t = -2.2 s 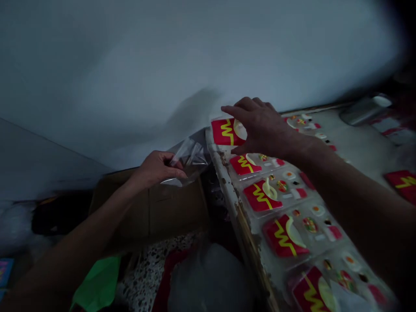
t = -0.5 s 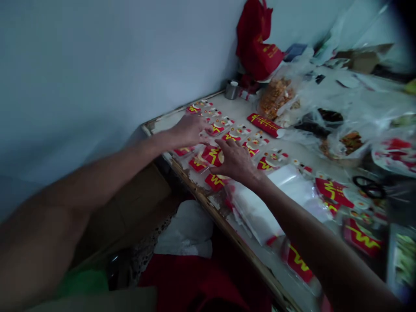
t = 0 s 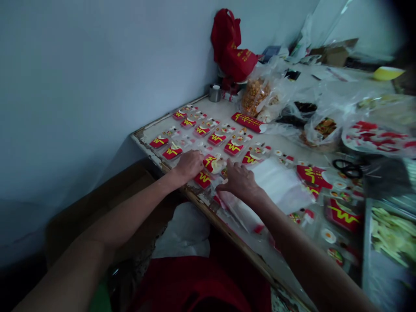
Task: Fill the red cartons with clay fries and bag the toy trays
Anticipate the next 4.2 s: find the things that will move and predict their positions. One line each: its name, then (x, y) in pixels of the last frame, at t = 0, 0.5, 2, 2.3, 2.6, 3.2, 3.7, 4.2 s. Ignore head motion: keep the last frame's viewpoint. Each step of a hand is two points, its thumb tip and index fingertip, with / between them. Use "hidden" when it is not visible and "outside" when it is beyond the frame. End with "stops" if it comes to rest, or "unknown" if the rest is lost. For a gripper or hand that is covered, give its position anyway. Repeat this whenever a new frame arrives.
clear toy tray with red fries carton: (216, 165) (218, 165) (159, 135) (157, 132) (155, 128) stops
clear plastic bag: (192, 160) (204, 161) (157, 135) (156, 132) (154, 129) stops
stack of clear plastic bags: (270, 191) (270, 191) (270, 191) (270, 191) (253, 190) (254, 191) (256, 194) hidden
left hand: (201, 163)/(201, 164) (201, 157)/(202, 160) (156, 138)/(156, 122) unknown
right hand: (216, 186)/(225, 160) (220, 183)/(230, 163) (196, 135)/(201, 135) (213, 183)/(210, 187) (242, 219)/(240, 216) (280, 246)/(275, 240) (287, 245)/(282, 240) (284, 242)/(277, 239)

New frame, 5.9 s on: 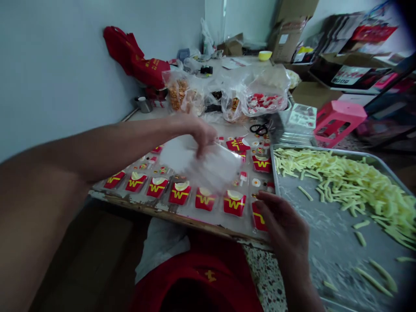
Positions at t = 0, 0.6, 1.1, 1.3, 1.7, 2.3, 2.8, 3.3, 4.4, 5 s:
clear toy tray with red fries carton: (101, 168) (101, 168) (101, 168) (101, 168) (101, 168) (102, 171) (107, 171) (108, 171) (93, 181) (121, 191)
clear plastic bag: hidden hidden hidden (196, 172) (147, 184) (58, 230) (64, 231) (70, 227) (64, 230) (63, 250)
stack of clear plastic bags: (202, 162) (213, 171) stops
left hand: (209, 146)/(205, 145) (236, 165)/(247, 165) (210, 157)/(197, 153) (206, 152)/(197, 152) (154, 158)/(156, 159) (53, 216)/(59, 218) (68, 212)/(63, 220) (74, 218)/(67, 225) (69, 216)/(66, 213) (82, 216)/(88, 206)
right hand: (257, 203)/(258, 195) (252, 215)/(251, 210) (266, 214)/(263, 210) (266, 220)/(264, 216) (225, 198)/(224, 192) (100, 179)/(84, 172) (107, 180)/(86, 174) (112, 175)/(88, 174) (91, 193)/(66, 180) (121, 201)/(97, 193)

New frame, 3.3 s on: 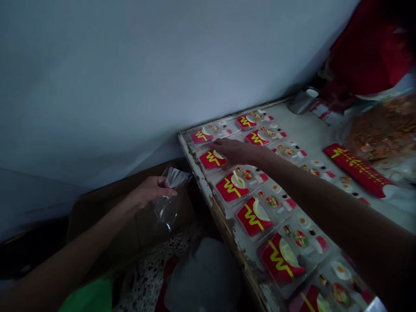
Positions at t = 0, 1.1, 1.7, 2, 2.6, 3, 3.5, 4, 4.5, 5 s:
clear toy tray with red fries carton: (222, 157) (215, 169) (242, 220) (270, 239) (312, 232) (326, 229) (311, 234) (315, 236) (312, 235) (329, 244)
clear plastic bag: (170, 199) (169, 207) (164, 249) (180, 246) (251, 200) (266, 203) stops
left hand: (178, 193)/(169, 192) (180, 196)/(177, 184) (198, 225)/(202, 206) (236, 241)/(241, 226) (299, 217)/(309, 201) (286, 222)/(291, 202) (283, 219)/(288, 205) (283, 218)/(285, 206) (283, 214)/(287, 206) (278, 210)/(284, 206)
right hand: (225, 168)/(208, 148) (209, 185)/(202, 153) (240, 242)/(222, 203) (265, 267)/(263, 215) (292, 247)/(324, 216) (309, 271)/(347, 224) (299, 260)/(312, 222) (312, 247)/(305, 225) (302, 243)/(306, 227) (315, 255)/(311, 228)

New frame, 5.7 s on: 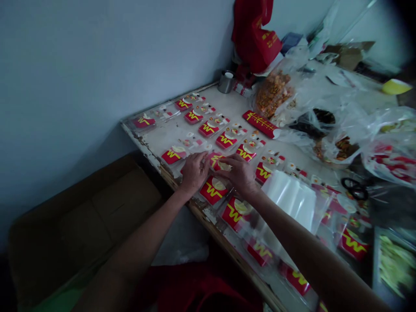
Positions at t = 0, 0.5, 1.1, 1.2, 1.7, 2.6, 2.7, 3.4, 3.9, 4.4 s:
clear toy tray with red fries carton: (227, 165) (226, 165) (222, 164) (222, 164) (223, 162) (221, 161) (220, 160) (195, 168) (158, 131) (161, 134)
clear plastic bag: (198, 158) (201, 157) (199, 153) (201, 153) (206, 155) (216, 160) (216, 159) (192, 167) (156, 133) (160, 135)
left hand: (208, 160)/(210, 153) (214, 169)/(215, 155) (210, 158)/(211, 157) (214, 156)/(213, 157) (219, 157)/(217, 157) (218, 156)/(216, 157) (218, 153)/(216, 154) (198, 200)/(216, 155) (186, 129)/(186, 118) (288, 194)/(273, 183)
right hand: (215, 169)/(218, 162) (231, 186)/(240, 158) (229, 187)/(238, 165) (229, 188)/(239, 165) (224, 175)/(236, 157) (253, 166)/(256, 163) (260, 174)/(255, 176) (225, 168)/(224, 169) (283, 141)/(277, 142) (370, 207)/(354, 202)

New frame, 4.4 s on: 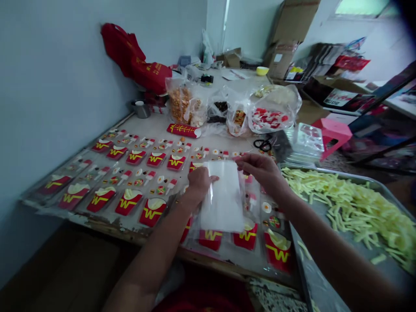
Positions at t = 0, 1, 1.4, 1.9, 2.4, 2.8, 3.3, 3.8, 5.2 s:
clear toy tray with red fries carton: (109, 191) (109, 191) (109, 191) (109, 191) (109, 191) (109, 190) (109, 193) (88, 200) (170, 192)
clear plastic bag: (218, 195) (188, 195) (180, 201) (188, 194) outside (35, 300) (38, 293) (46, 285) (107, 228)
left hand: (218, 178)/(206, 175) (191, 175)/(179, 160) (181, 178)/(172, 173) (190, 173)/(186, 176) (87, 232)/(96, 237) (47, 262)/(42, 271) (59, 261)/(52, 266) (65, 260)/(63, 255) (144, 194)/(148, 193)
right hand: (237, 163)/(236, 164) (187, 167)/(190, 163) (165, 148)/(170, 148) (192, 162)/(192, 151) (83, 210)/(86, 209) (113, 203)/(92, 192) (116, 204)/(89, 198) (95, 214)/(61, 199) (166, 209)/(155, 181)

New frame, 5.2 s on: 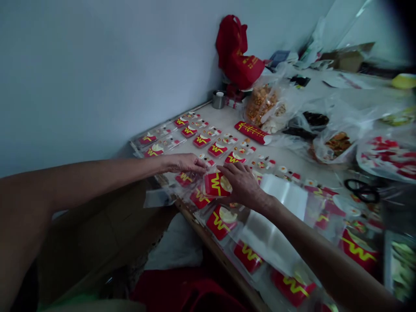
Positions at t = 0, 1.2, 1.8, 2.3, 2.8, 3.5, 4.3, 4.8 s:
clear toy tray with red fries carton: (225, 185) (232, 180) (224, 179) (226, 179) (224, 178) (233, 187) (214, 176) (170, 154)
clear plastic bag: (174, 187) (207, 171) (199, 173) (201, 174) (199, 175) (210, 179) (213, 177) (163, 152)
left hand: (208, 176)/(208, 176) (224, 170)/(235, 161) (211, 178)/(213, 166) (207, 175)/(214, 165) (207, 174)/(212, 168) (213, 167)/(215, 168) (226, 171)/(227, 173) (205, 174)/(206, 155)
right hand: (217, 198)/(217, 168) (221, 193)/(223, 164) (214, 185)/(223, 171) (210, 183)/(222, 164) (213, 177)/(212, 169) (229, 199)/(239, 175) (232, 184)/(233, 186) (207, 163)/(209, 167)

